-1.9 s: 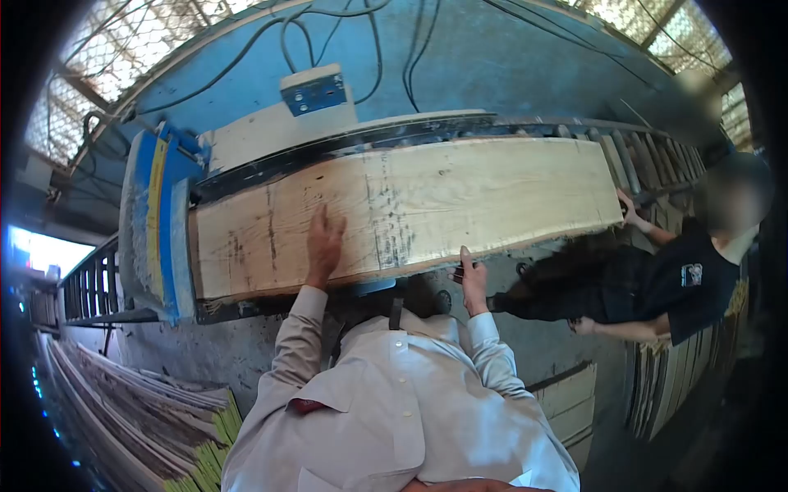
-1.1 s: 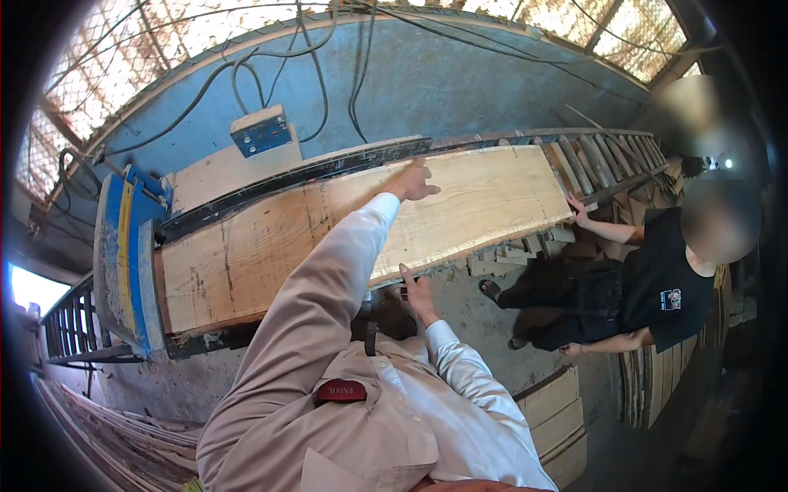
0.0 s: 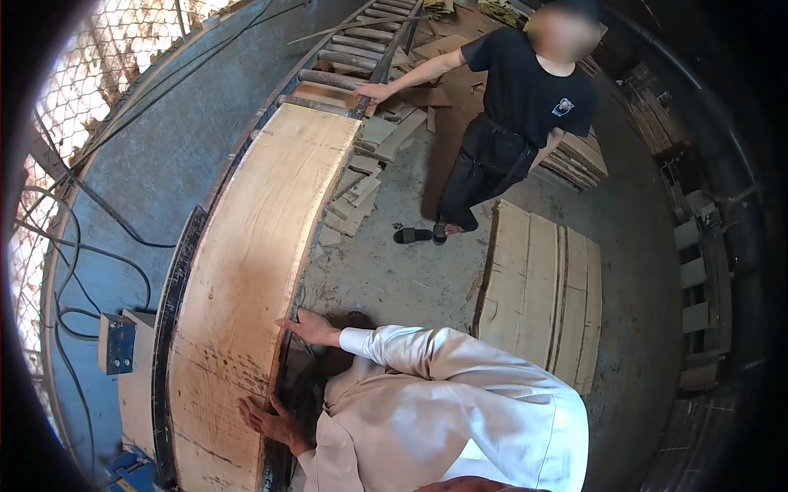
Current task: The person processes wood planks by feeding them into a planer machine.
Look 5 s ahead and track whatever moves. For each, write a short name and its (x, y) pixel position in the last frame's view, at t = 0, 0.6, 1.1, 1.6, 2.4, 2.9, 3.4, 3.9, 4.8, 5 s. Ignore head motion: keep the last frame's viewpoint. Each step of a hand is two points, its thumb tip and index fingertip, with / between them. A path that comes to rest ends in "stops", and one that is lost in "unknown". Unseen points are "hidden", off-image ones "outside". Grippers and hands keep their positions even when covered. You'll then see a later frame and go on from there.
left hand: (270, 397)/(245, 398) (232, 348)/(214, 341) (232, 332)/(221, 331) (229, 324)/(212, 319) (234, 206)/(219, 209) (233, 214)/(225, 207) (224, 214)/(222, 216) (188, 368)/(180, 366) (199, 391)/(190, 389) (201, 390)/(189, 391)
right hand: (279, 321)/(279, 314) (287, 329)/(297, 323) (280, 322)/(292, 325) (274, 325)/(290, 330) (278, 324)/(301, 327) (279, 323)/(303, 326) (294, 321)/(295, 321) (283, 321)/(303, 326) (279, 321)/(288, 322) (278, 322)/(283, 320)

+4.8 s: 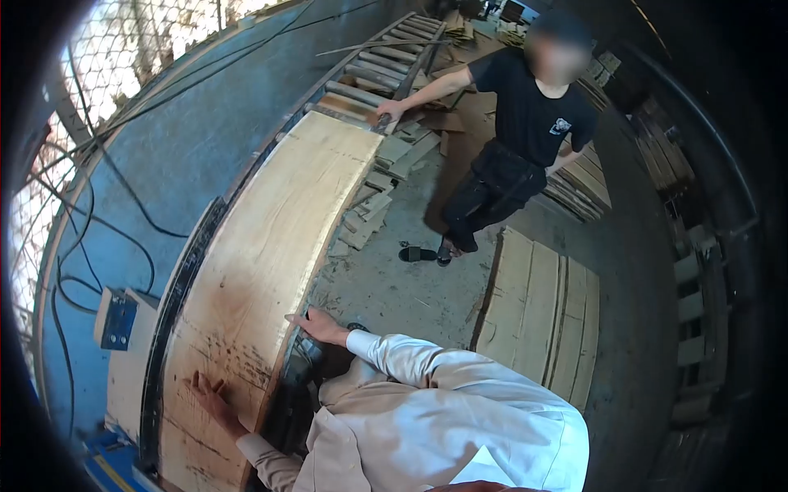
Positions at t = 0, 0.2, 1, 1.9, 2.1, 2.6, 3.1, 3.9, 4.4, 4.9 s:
left hand: (199, 376)/(188, 374) (201, 376)/(187, 376) (205, 375)/(188, 377) (283, 318)/(246, 321) (311, 306)/(269, 301) (306, 306)/(262, 299) (307, 332)/(270, 332) (398, 447)/(397, 450) (385, 444)/(388, 446) (370, 456)/(373, 457)
right hand: (290, 316)/(297, 319) (289, 317)/(293, 317) (293, 313)/(304, 319) (371, 158)/(365, 171) (368, 151)/(364, 159) (361, 152)/(362, 162) (330, 280)/(332, 284) (251, 363)/(246, 343) (266, 201)/(262, 203) (279, 356)/(282, 351)

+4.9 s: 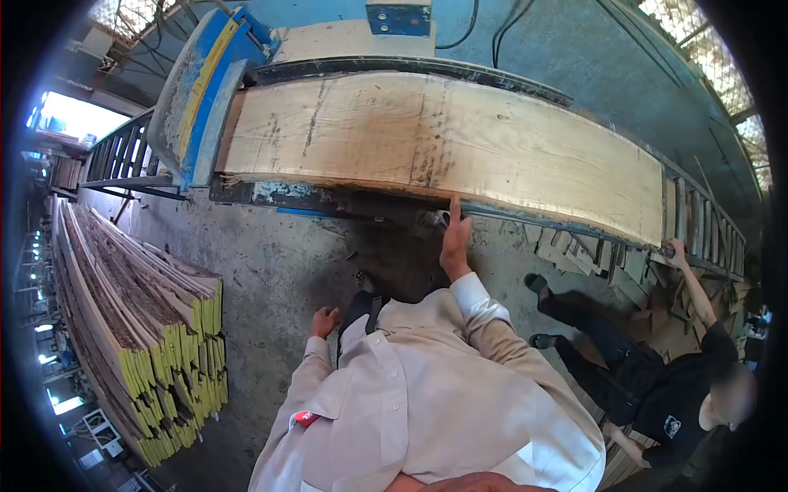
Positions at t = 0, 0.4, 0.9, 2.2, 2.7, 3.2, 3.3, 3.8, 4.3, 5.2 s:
long pale wooden plank: (449, 138) (460, 140) (438, 128) (424, 128) (420, 123) (417, 128) (419, 127) (415, 130) (412, 124) (405, 137)
left hand: (337, 308)/(334, 309) (308, 321)/(307, 326) (286, 294)/(286, 296) (299, 299)/(300, 300) (299, 294)/(297, 296) (303, 292)/(300, 293) unknown
right hand: (455, 202)/(454, 203) (447, 182)/(447, 201) (442, 183)/(441, 200) (435, 180)/(429, 196) (434, 180)/(429, 189) (428, 179)/(426, 201) (427, 179)/(426, 200) (435, 181)/(433, 199) (434, 183)/(434, 199) (441, 180)/(444, 198)

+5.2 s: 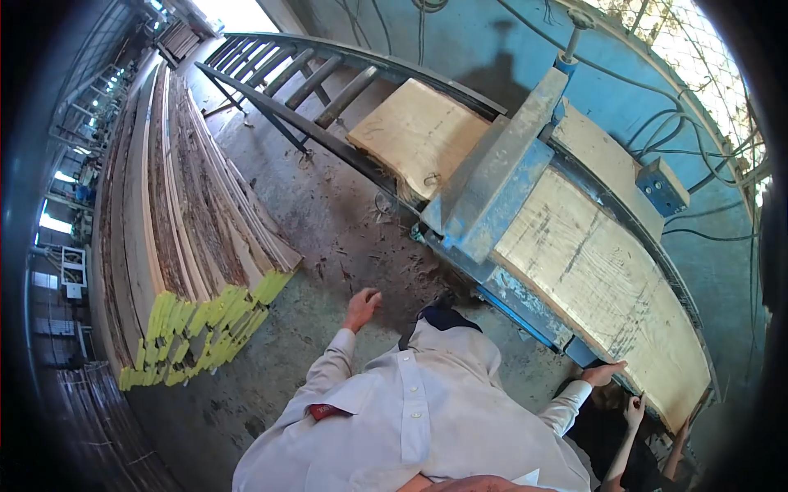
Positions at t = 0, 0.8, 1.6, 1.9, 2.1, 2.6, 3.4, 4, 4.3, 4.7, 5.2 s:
long pale wooden plank: (609, 295) (623, 317) stops
short wooden offcut: (419, 135) (426, 135) (392, 102) (385, 105) (388, 120) (386, 169) (388, 320) (465, 355) (523, 372) (575, 396) (605, 437)
left hand: (380, 294)/(378, 291) (365, 129)/(355, 119) (361, 94)/(358, 97) (353, 99)/(359, 105) (352, 122)/(363, 127) (353, 180)/(373, 179) (358, 296)/(373, 303) (453, 357)/(453, 357) (506, 377)/(502, 374) (570, 411)/(565, 410) (605, 442)/(600, 443)
right hand: (626, 360)/(609, 362) (482, 364)/(480, 370) (387, 298)/(383, 303) (334, 316)/(340, 320) (345, 313)/(348, 318) (370, 337)/(366, 338) (361, 372)/(357, 368) (365, 388)/(360, 384) (424, 403)/(412, 401) (537, 434)/(533, 418) (584, 452)/(588, 442)

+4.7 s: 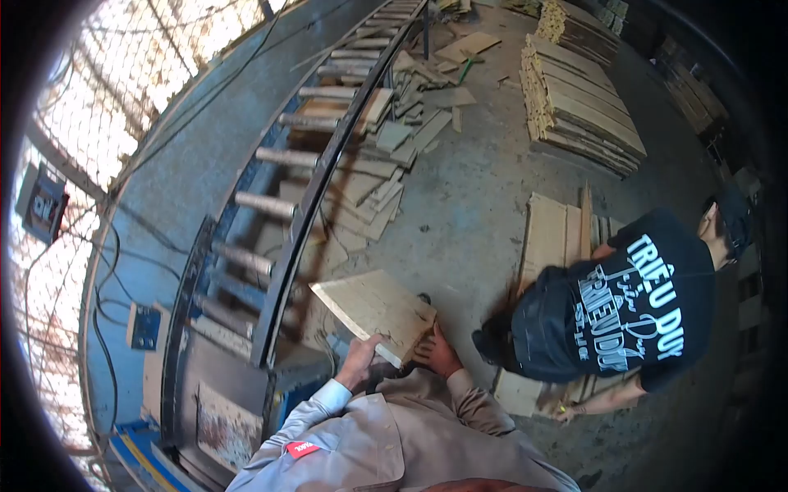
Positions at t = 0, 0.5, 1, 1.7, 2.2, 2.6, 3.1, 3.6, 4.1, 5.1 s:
short wooden offcut: (376, 311) (421, 214) (451, 156) (494, 156) (474, 87) (427, 55) hidden hidden hidden hidden
left hand: (383, 338)/(387, 337) (421, 229)/(425, 231) (455, 152)/(457, 160) (387, 167)/(383, 171) (399, 122)/(400, 129) (426, 134)/(427, 141) (475, 159)/(475, 166) (492, 215)/(491, 216) (501, 208)/(503, 208) (483, 376)/(484, 373)
right hand: (438, 328)/(424, 335) (446, 238)/(433, 236) (472, 177)/(463, 180) (516, 158)/(511, 159) (477, 85)/(477, 90) (426, 59)/(429, 59) (426, 111)/(427, 113) (409, 144)/(404, 146) (382, 226)/(382, 222) (362, 366)/(352, 364)

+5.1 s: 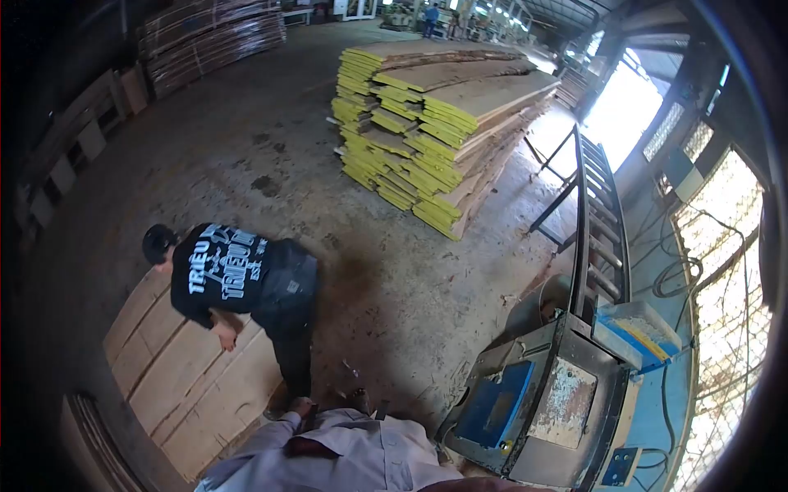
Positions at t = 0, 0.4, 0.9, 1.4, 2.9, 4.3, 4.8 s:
left hand: (317, 405)/(314, 406) (364, 343)/(359, 343) (364, 266)/(361, 270) (353, 244)/(349, 249) (473, 97)/(484, 99) (434, 76)/(436, 72) (433, 78)/(435, 74)
right hand: (426, 450)/(432, 450) (445, 367)/(442, 374) (455, 271)/(454, 277) (466, 154)/(470, 157) (481, 108)/(489, 112) (471, 98)/(482, 102) (475, 99)/(480, 103)

